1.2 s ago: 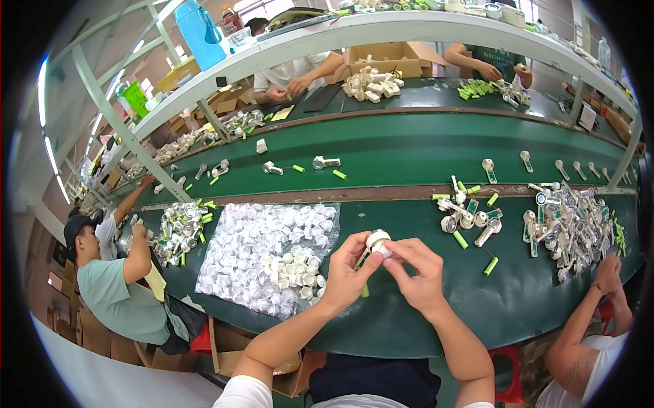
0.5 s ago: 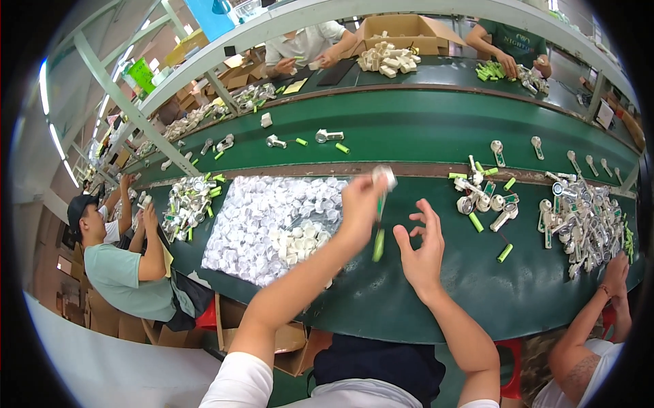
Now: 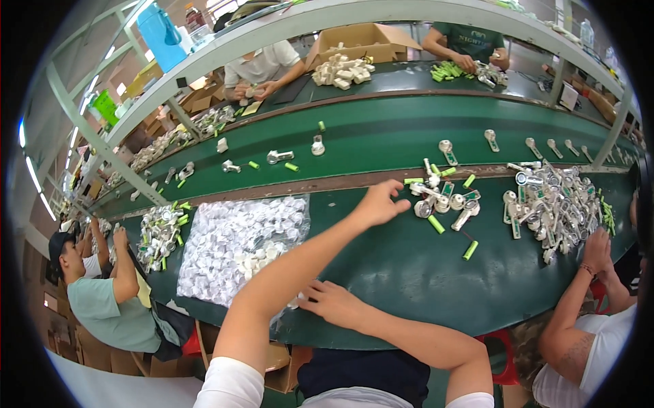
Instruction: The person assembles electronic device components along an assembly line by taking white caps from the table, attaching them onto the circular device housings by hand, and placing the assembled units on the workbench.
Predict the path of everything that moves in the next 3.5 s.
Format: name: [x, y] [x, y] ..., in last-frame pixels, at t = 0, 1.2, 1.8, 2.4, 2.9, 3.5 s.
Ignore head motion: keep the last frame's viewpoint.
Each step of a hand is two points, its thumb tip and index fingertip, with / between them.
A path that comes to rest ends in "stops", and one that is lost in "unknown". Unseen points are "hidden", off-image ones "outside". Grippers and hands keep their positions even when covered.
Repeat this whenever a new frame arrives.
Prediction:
white device housing with green battery: [424, 207] [346, 224] [350, 229] [340, 236] [349, 252] [335, 131]
small white cap: hidden [370, 223] [359, 238] [348, 244] [352, 258] hidden
left hand: [408, 204]/[395, 187] [340, 208]/[351, 200] [341, 236]/[350, 226] [349, 255]/[342, 231] [354, 268]/[350, 246] [369, 231]/[364, 205]
right hand: [315, 309]/[302, 299] [369, 238]/[371, 212] [357, 251]/[363, 229] [353, 257]/[355, 231] [352, 264]/[353, 237] [436, 183]/[440, 163]

